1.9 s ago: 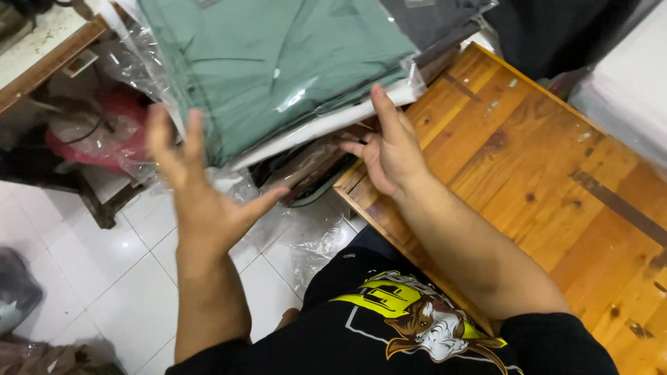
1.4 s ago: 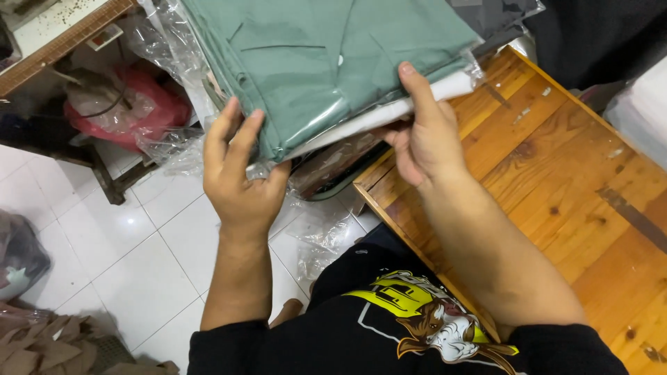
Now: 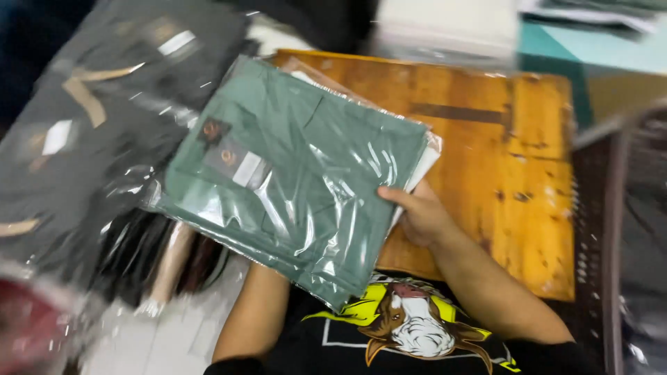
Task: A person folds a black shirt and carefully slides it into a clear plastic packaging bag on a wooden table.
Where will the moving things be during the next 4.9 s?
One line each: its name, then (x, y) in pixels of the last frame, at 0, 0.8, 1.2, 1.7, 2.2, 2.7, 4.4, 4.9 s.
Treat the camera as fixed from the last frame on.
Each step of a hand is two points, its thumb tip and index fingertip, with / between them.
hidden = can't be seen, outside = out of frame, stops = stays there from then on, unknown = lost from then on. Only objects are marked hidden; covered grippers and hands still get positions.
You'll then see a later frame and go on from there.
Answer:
bundle of bagged green and white shirts: (297, 175) (484, 134) (475, 141) (462, 143) (459, 139) (459, 136) outside outside
left hand: (280, 171)/(312, 153) (381, 97)/(407, 109) (428, 176)/(385, 134) (412, 176)/(378, 129) (406, 176)/(387, 162) (403, 177)/(375, 149) outside outside
right hand: (381, 190)/(384, 161) (514, 183)/(544, 185) (495, 200)/(536, 200) (472, 224)/(502, 211) (517, 187)/(521, 195) (498, 187)/(510, 184) unknown

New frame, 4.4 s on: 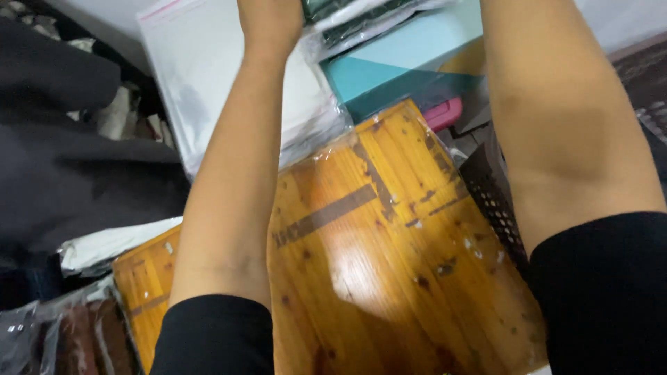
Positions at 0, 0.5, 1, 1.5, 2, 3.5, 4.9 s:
bundle of bagged green and white shirts: (360, 6) (349, 12) outside outside outside hidden (357, 32)
left hand: outside/(289, 14) outside outside (337, 34)/outside (353, 47)/outside outside unknown

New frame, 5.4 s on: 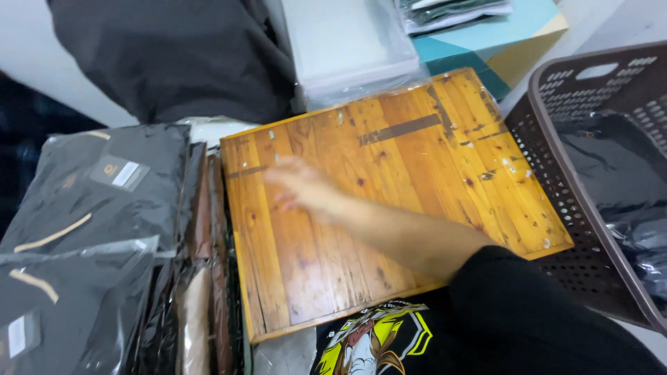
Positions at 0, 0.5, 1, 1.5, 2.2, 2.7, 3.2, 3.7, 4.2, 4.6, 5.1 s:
folded black T-shirt: (615, 161) (615, 161) (615, 161) (615, 161) (615, 161) (615, 161) (615, 161) (606, 161) (650, 119) (399, 118) (384, 157)
clear plastic shirt bag: (615, 161) (615, 161) (615, 161) (615, 161) (615, 161) (615, 161) (615, 161) (606, 161) (656, 120) (399, 118) (383, 159)
right hand: (268, 175)/(281, 165) (425, 127)/(429, 123) (477, 185)/(487, 157) (477, 193)/(495, 162) (479, 221)/(489, 190) (591, 190)/(582, 161) (568, 211)/(563, 179) (587, 204)/(589, 193) outside (454, 167)/(438, 156) (401, 237)/(392, 209)

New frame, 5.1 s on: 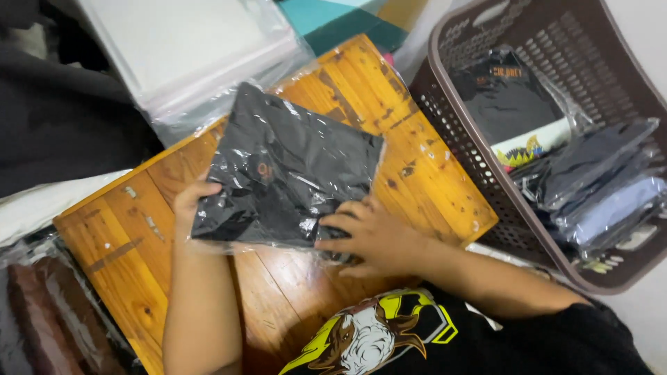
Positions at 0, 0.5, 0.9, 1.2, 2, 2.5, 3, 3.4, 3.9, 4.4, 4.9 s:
folded black T-shirt: (292, 172) (305, 178) (316, 164) (320, 154) (308, 147) (315, 139) (328, 148) (329, 148) (316, 149) (304, 148) (304, 148)
clear plastic shirt bag: (292, 174) (304, 183) (318, 168) (325, 156) (314, 150) (309, 145) (320, 153) (323, 163) (323, 165) (318, 166) (314, 159)
left hand: (220, 190)/(227, 159) (243, 168)/(239, 152) (245, 164)/(245, 149) (250, 160)/(240, 142) (265, 162)/(241, 142) (314, 183)/(315, 153) (322, 189)/(312, 152) (320, 188)/(310, 151) (317, 185)/(313, 159) (359, 229)/(345, 225) (358, 242)/(344, 245)
right hand: (338, 271)/(319, 244) (377, 164)/(395, 143) (381, 142)/(380, 124) (390, 131)/(392, 105) (322, 237)/(307, 211) (338, 205)/(335, 196) (342, 245)/(343, 244) (369, 261)/(370, 259) (397, 235)/(400, 218) (401, 226)/(394, 198) (341, 216)/(318, 193)

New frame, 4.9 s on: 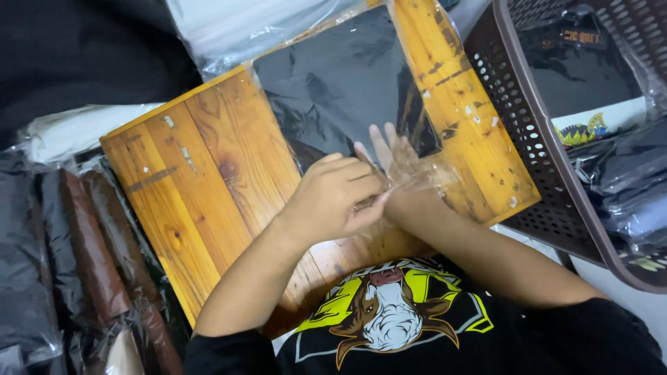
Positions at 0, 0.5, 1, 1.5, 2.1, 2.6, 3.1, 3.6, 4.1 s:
folded black T-shirt: (344, 92) (341, 95) (343, 95) (355, 135) (373, 142) (373, 142) (378, 139) (354, 132) (351, 137)
clear plastic shirt bag: (352, 109) (349, 107) (380, 94) (318, 138) (207, 159) (399, 203) (486, 250) hidden hidden
left hand: (390, 195)/(374, 197) (294, 109)/(266, 98) (251, 106)/(257, 89) (216, 98)/(228, 103) (144, 182)/(135, 187) (362, 219)/(360, 201) (325, 193)/(291, 156) (259, 143)/(257, 131) (399, 223)/(380, 173)
right hand: (371, 175)/(352, 146) (379, 166)/(369, 133) (431, 106)/(415, 113) (414, 137)/(415, 127) (409, 167)/(457, 101) (431, 228)/(419, 206) (506, 263)/(510, 259) (479, 259)/(503, 238) (478, 272)/(472, 268)

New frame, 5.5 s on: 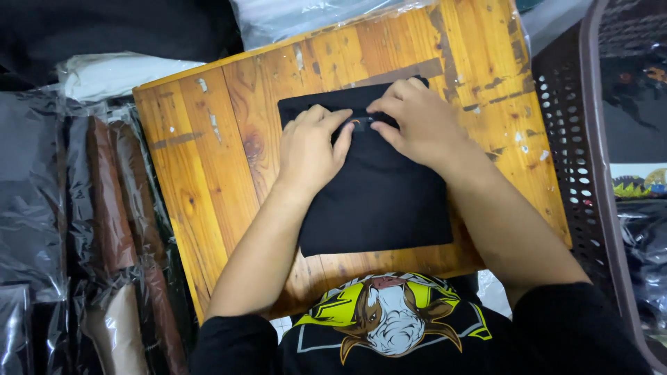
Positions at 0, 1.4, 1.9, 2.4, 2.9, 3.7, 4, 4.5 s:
left hand: (347, 129)/(350, 116) (291, 130)/(295, 125) (312, 151)/(303, 129) (334, 218)/(370, 211) (322, 234)/(350, 232) (287, 115)/(270, 85) (314, 127)/(322, 111) (321, 131)/(326, 110)
right hand: (379, 125)/(375, 112) (407, 107)/(423, 102) (405, 117)/(408, 86) (416, 157)/(393, 98) (430, 181)/(400, 161) (410, 96)/(423, 62) (371, 110)/(370, 73) (353, 72)/(349, 66)

